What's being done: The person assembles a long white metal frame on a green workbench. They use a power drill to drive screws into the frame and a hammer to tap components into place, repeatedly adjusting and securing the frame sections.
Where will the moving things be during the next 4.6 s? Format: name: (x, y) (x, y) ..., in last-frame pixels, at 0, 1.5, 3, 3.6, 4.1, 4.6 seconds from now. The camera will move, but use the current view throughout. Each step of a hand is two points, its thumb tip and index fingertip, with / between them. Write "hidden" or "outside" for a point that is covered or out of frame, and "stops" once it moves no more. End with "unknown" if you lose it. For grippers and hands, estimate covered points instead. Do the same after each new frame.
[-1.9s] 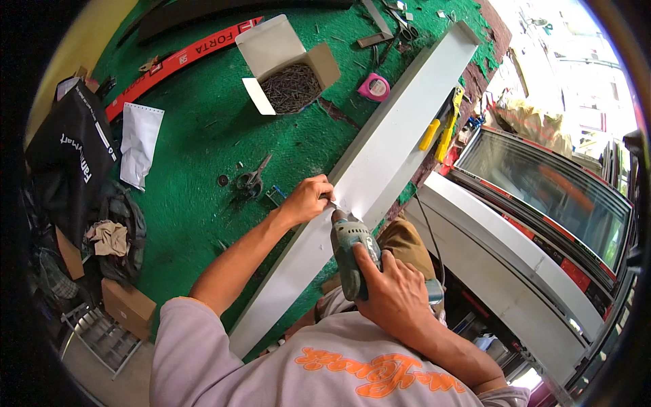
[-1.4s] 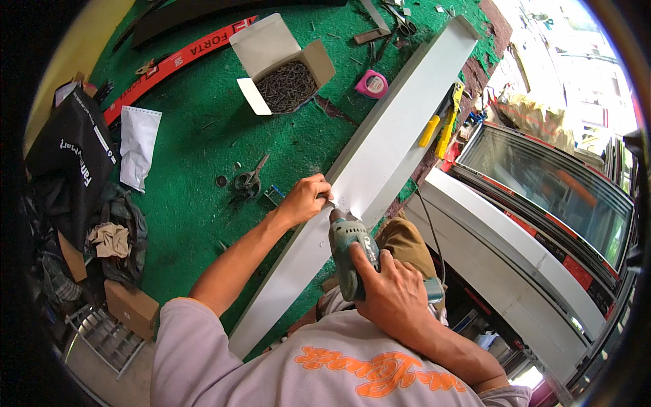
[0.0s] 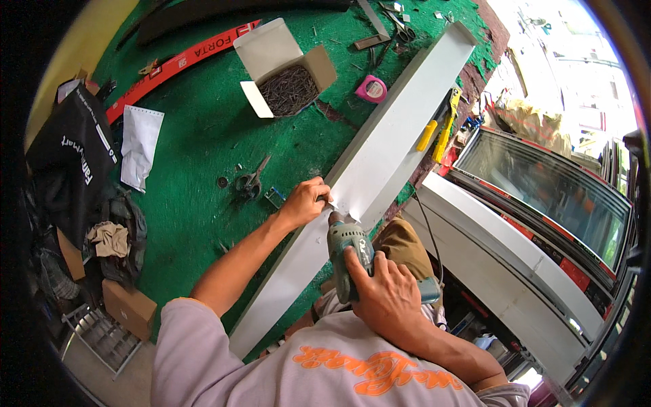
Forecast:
green power drill: (350, 252) (351, 253) (535, 126) (476, 60) stops
yellow-handled rivet gun: (441, 125) (441, 125) (441, 125) (441, 125) (441, 125) (446, 174)
left hand: (322, 200)/(327, 199) (321, 200)/(327, 198) (308, 197)/(302, 189) (283, 223)/(273, 221) (288, 220)/(276, 219) (310, 190)/(301, 188)
right hand: (362, 286)/(351, 251) (363, 284)/(351, 250) (531, 139)/(521, 130) (476, 63)/(461, 63) (421, 118)/(445, 109) (441, 174)/(438, 168)

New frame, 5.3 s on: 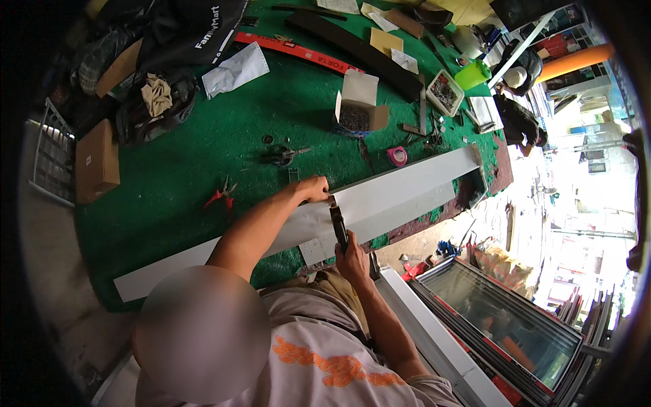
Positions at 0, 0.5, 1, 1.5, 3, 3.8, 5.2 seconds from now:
yellow-handled rivet gun: (344, 239) (343, 234) (342, 235) (336, 227) (336, 226) (406, 266) (400, 268)
left hand: (328, 199)/(325, 194) (331, 201)/(324, 196) (326, 198)/(320, 194) (326, 197)/(320, 193) (330, 193)/(323, 191) (324, 179)/(315, 181) (333, 109)/(330, 109)
right hand: (338, 247)/(347, 233) (336, 243)/(346, 237) (333, 252)/(346, 245) (332, 243)/(344, 243) (330, 238)/(344, 242) (398, 271)/(409, 266) (401, 277)/(399, 272)

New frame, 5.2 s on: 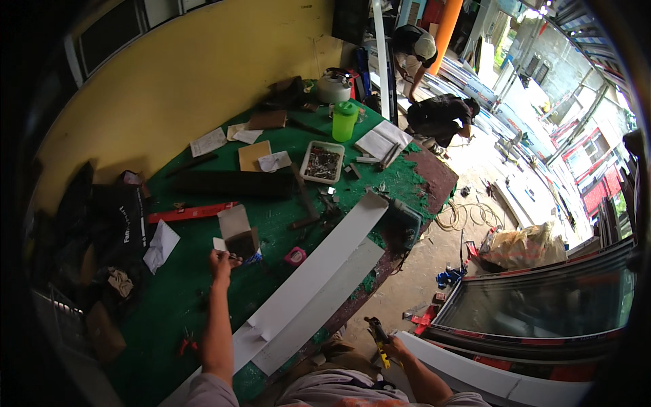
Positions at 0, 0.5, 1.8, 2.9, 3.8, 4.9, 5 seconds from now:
yellow-handled rivet gun: (379, 339) (287, 347) (265, 367) (368, 287) (363, 270) stops
left hand: (226, 250)/(225, 250) (240, 320)/(237, 323) (227, 336)/(229, 337) (249, 335)/(247, 338) (255, 326)/(254, 330) stops
right hand: (381, 347)/(380, 343) (303, 362)/(295, 351) (285, 376)/(271, 363) (363, 279)/(375, 276) (398, 231)/(417, 225) (415, 215)/(413, 223) (416, 214)/(411, 221)

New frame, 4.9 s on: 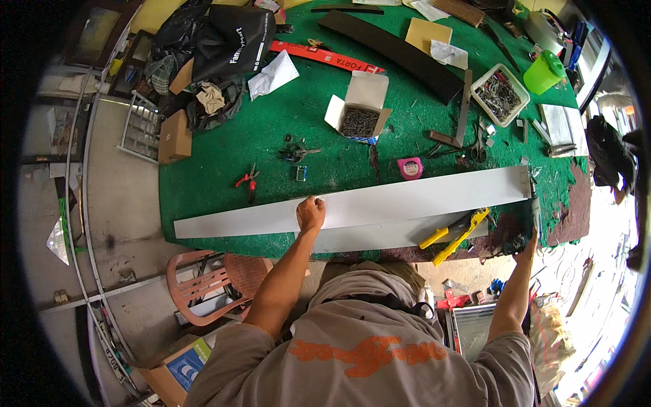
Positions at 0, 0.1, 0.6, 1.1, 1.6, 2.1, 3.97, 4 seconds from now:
green power drill: (533, 222) (533, 217) (555, 253) (544, 264) (336, 236) (327, 236) (306, 216) (306, 216)
left hand: (319, 199)/(315, 204) (319, 199)/(314, 205) (308, 212)/(313, 192) (320, 213)/(328, 192) (322, 214)/(331, 193) (324, 215)/(334, 194) (329, 218)/(338, 199) (329, 218)/(338, 199)
right hand: (536, 226)/(527, 229) (537, 226)/(528, 225) (547, 273)/(543, 262) (533, 293)/(531, 277) (330, 263)/(356, 233) (319, 257)/(344, 233) (302, 240)/(316, 207) (302, 239)/(316, 207)

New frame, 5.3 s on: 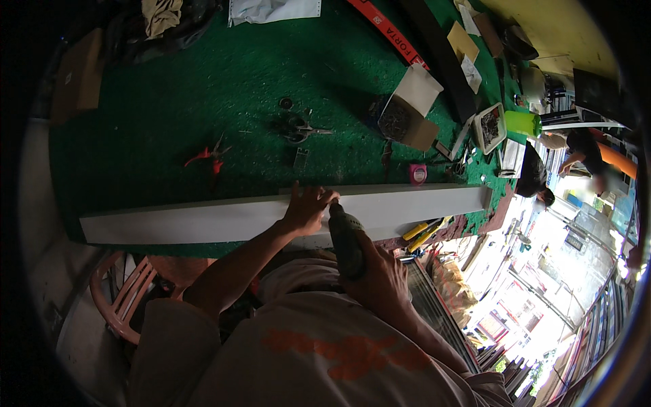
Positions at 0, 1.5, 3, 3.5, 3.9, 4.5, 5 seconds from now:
green power drill: (346, 240) (348, 244) (345, 244) (340, 236) (391, 261) (487, 253) (472, 227)
left hand: (320, 214)/(335, 196) (318, 212)/(332, 195) (320, 212)/(335, 195) (323, 213)/(336, 196) (317, 208)/(330, 187) (275, 244)/(269, 243) (268, 270)/(263, 263)
right hand: (346, 278)/(360, 234) (342, 272)/(354, 230) (342, 271)/(353, 227) (343, 270)/(347, 225) (383, 283)/(398, 245) (480, 265)/(476, 255) (468, 236)/(466, 223)

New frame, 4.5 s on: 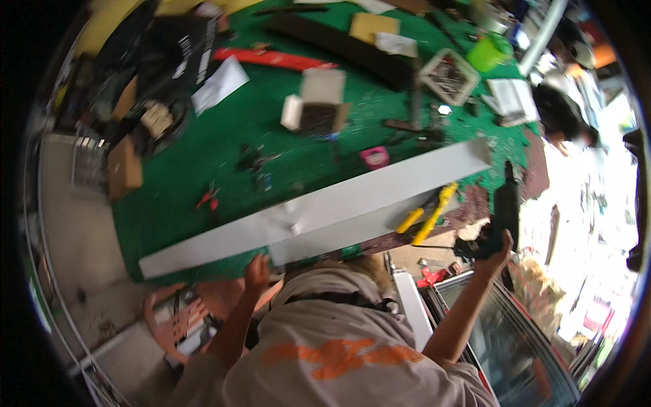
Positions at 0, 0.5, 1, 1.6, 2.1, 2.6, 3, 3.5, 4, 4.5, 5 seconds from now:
green power drill: (505, 212) (498, 196) (492, 187) stops
yellow-handled rivet gun: (430, 213) (430, 213) (430, 213) (433, 213) (398, 254) (298, 244) (311, 237) (307, 240) (303, 243) (303, 234) (303, 238)
left hand: (265, 258)/(264, 259) (275, 288)/(273, 283) (279, 300)/(278, 296) (279, 290)/(276, 283) (251, 246)/(235, 227) (260, 244)/(243, 224) (263, 244)/(246, 224) (259, 242)/(241, 222) stops
right hand: (505, 233)/(497, 223) (499, 210)/(492, 196) (492, 199)/(487, 203) (420, 212)/(438, 209) (414, 244)/(408, 240) (300, 229)/(316, 231) (310, 226)/(328, 227) (302, 232)/(319, 227) (304, 235)/(322, 230) (302, 234)/(320, 226) (296, 232)/(316, 232)

